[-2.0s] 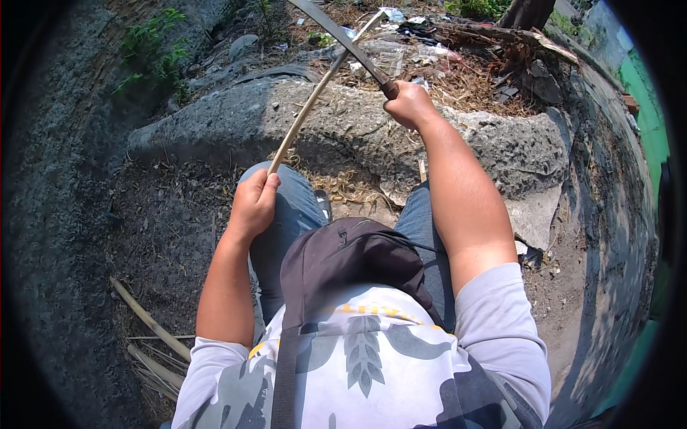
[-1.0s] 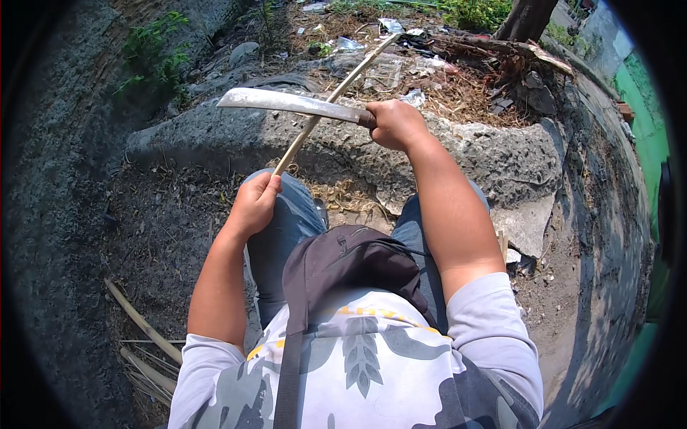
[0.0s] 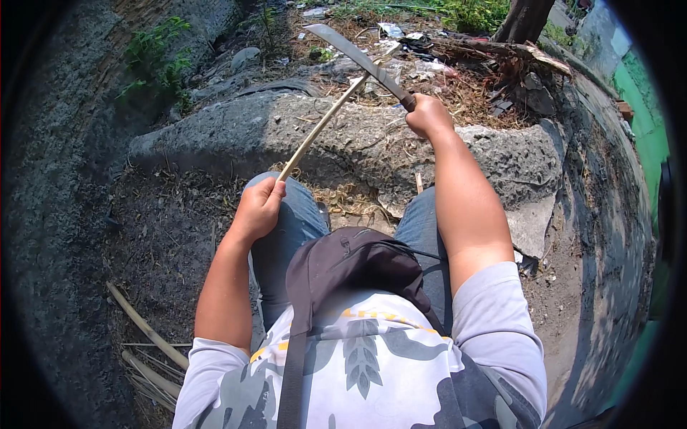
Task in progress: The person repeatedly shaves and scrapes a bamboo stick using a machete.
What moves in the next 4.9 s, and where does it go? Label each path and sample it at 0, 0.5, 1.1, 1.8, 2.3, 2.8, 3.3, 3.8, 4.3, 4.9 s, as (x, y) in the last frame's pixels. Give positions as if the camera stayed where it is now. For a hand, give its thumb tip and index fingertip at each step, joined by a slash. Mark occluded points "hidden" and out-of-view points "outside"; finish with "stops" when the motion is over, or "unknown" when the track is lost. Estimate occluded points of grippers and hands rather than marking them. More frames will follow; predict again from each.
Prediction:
machete with wooden handle: (365, 62) (311, 109) (356, 70) (395, 55) (337, 85) (410, 86) (341, 94) (308, 149) (407, 80) (344, 64)
long thin bamboo stick: (333, 110) (333, 116) (337, 115) (331, 117) (330, 109) (345, 133) (307, 141) (308, 156) (299, 137) (290, 127)
left hand: (283, 182)/(280, 197) (282, 182)/(281, 196) (285, 181)/(283, 195) (281, 182)/(278, 198) (278, 179)/(278, 195) (291, 184)/(286, 198) (254, 226)/(257, 241) (258, 239)/(261, 252) (255, 232)/(259, 250) (249, 232)/(255, 249)
right hand: (415, 114)/(411, 108) (390, 131)/(378, 123) (401, 123)/(395, 114) (413, 113)/(415, 109) (400, 124)/(391, 110) (447, 132)/(446, 124) (400, 132)/(404, 121) (381, 143)/(378, 137) (430, 128)/(433, 127) (407, 107)/(407, 100)

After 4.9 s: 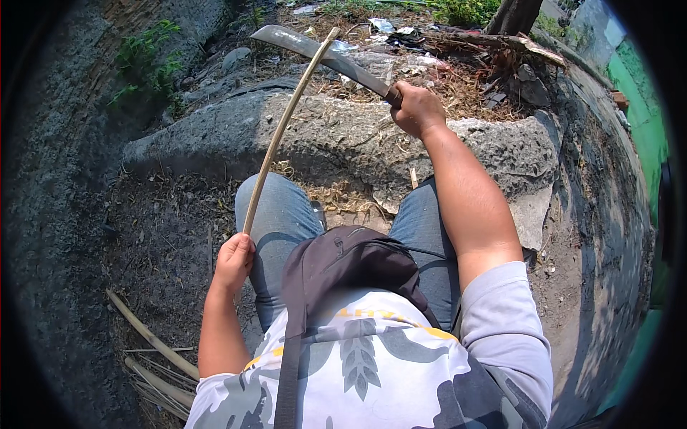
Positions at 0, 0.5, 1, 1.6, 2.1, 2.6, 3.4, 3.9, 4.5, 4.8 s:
machete with wooden handle: (335, 61) (379, 44) (328, 48) (305, 94) (328, 83) (317, 82) (288, 111) (290, 124) (310, 101) (298, 109)
long thin bamboo stick: (281, 127) (268, 126) (271, 118) (308, 109) (324, 119) (322, 118) (319, 119) (325, 109) (333, 111) (332, 112)
left hand: (244, 234)/(251, 251) (239, 233)/(249, 250) (245, 212)/(258, 217) (284, 175)/(278, 186) (295, 185)/(290, 192) (296, 191)/(293, 197) (295, 186)/(291, 193) (303, 175)/(302, 183) (310, 169)/(308, 180) (306, 172)/(302, 183)
right hand: (400, 103)/(399, 96) (412, 103)/(416, 96) (391, 97)/(394, 91) (374, 126)/(380, 116) (390, 125)/(392, 116) (381, 122)/(384, 112) (376, 134)/(363, 128) (379, 132)/(373, 126) (389, 127)/(379, 122) (384, 126)/(375, 121)

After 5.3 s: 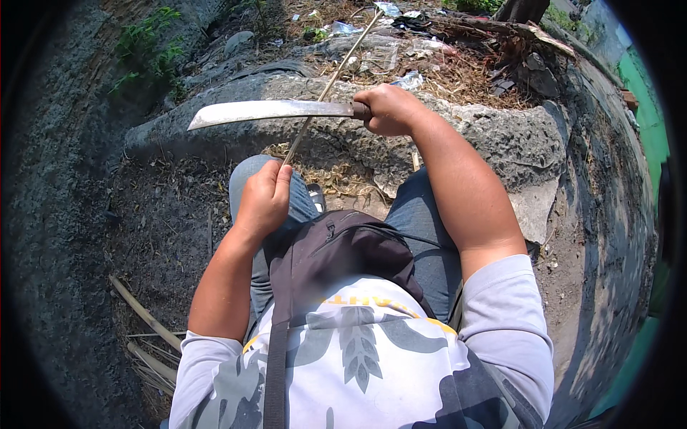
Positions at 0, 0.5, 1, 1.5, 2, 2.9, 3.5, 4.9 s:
machete with wooden handle: (281, 108) (296, 86) (290, 86) (316, 71) (324, 62) (282, 124) (290, 110) (343, 50)
long thin bamboo stick: (321, 99) (301, 114) (293, 107) (311, 105) (313, 118) (304, 131) (298, 137) (302, 146)
left hand: (286, 166)/(285, 175) (271, 188)/(268, 192) (269, 185)/(268, 187) (279, 181)/(278, 183) (276, 194)/(274, 193) (266, 212)/(268, 212) (259, 224)/(263, 224) (243, 237)/(246, 242)
right hand: (374, 117)/(366, 112) (376, 118)/(367, 111) (375, 111)/(370, 106) (393, 103)/(390, 99) (400, 102)/(391, 97) (374, 121)/(365, 114) (378, 115)/(373, 110) (398, 106)/(392, 99)

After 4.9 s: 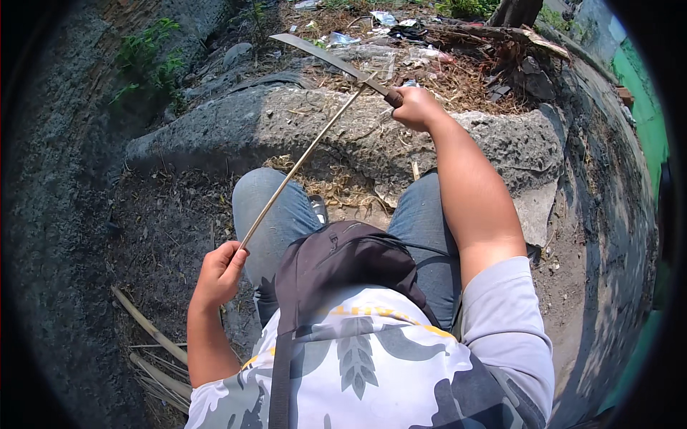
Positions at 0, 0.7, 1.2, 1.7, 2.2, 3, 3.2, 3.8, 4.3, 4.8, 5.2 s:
machete with wooden handle: (339, 63) (325, 89) (347, 66) (364, 38) (281, 117) (276, 114) (266, 150) (291, 76) (268, 113) (260, 137) (309, 68)
long thin bamboo stick: (303, 159) (299, 156) (275, 133) (264, 133) (297, 142) (289, 144) (305, 152) (293, 150) (287, 149) (292, 149) (292, 157)
left hand: (247, 250)/(250, 255) (248, 248)/(253, 254) (233, 237)/(245, 248) (238, 226)/(251, 232) (272, 207)/(283, 217) (276, 206)/(286, 216) (285, 207)/(294, 218) (273, 213)/(281, 223) (265, 218)/(275, 227) (269, 217)/(279, 226) (267, 230)/(274, 237)
right hand: (395, 117)/(389, 110) (398, 120)/(390, 113) (400, 112)/(401, 104) (386, 96)/(398, 94) (357, 129)/(365, 118) (366, 129)/(360, 121) (360, 133)/(353, 125) (366, 117)/(365, 110) (358, 120)/(360, 114) (356, 126)/(355, 118) (381, 111)/(378, 101)

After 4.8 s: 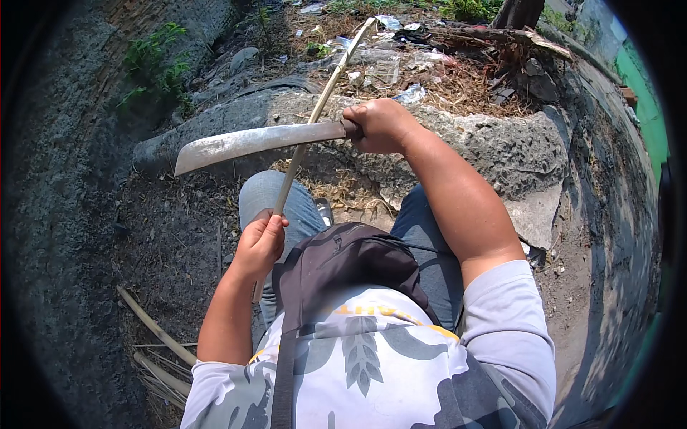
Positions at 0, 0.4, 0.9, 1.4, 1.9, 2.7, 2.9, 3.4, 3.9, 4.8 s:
machete with wooden handle: (268, 138) (316, 71) (338, 61) (285, 132) (303, 93) (293, 116) (318, 69) (290, 133) (346, 56) (334, 69)
long thin bamboo stick: (299, 150) (300, 159) (303, 162) (294, 161) (297, 161) (298, 159) (277, 154) (299, 163) (303, 168) (291, 160)
left hand: (276, 216)/(286, 226) (274, 229)/(281, 237) (270, 238)/(276, 244) (270, 235)/(276, 240) (271, 238)/(275, 244) (268, 236)/(276, 243) (256, 242)/(264, 249) (269, 243)/(274, 250) (268, 257)/(272, 265) (253, 258)/(260, 264)
right hand: (362, 128)/(361, 121) (388, 113)/(384, 104) (394, 109)/(393, 102) (372, 123)/(371, 115) (380, 118)/(379, 111) (379, 121)/(378, 114) (397, 110)/(397, 104) (376, 124)/(377, 118) (405, 107)/(401, 100) (399, 110)/(397, 104)

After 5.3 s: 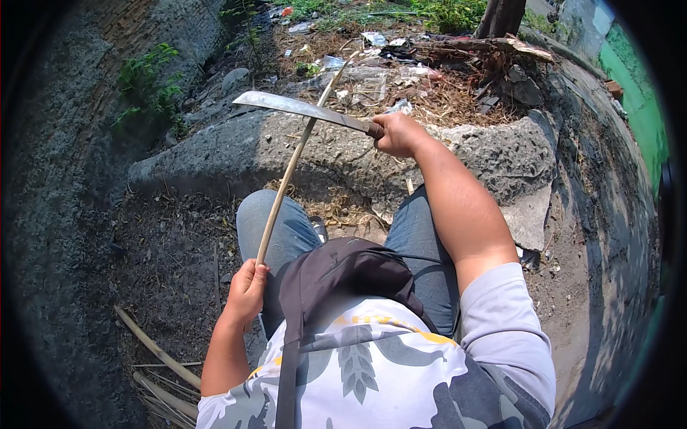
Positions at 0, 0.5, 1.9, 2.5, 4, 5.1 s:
machete with wooden handle: (311, 110) (341, 91) (348, 105) (353, 84) (338, 87) (304, 111)
long thin bamboo stick: (288, 176) (295, 179) (318, 183) (317, 176) (293, 172) (286, 166)
left hand: (261, 264)/(267, 272) (261, 256)/(268, 270) (275, 255)/(274, 269) (274, 257)/(273, 270) (263, 256)/(267, 270) (261, 254)/(266, 267)
right hand: (379, 138)/(374, 131) (394, 132)/(390, 127) (400, 135)/(399, 128) (401, 130)/(398, 124) (403, 129)/(400, 124) (377, 135)/(374, 126)

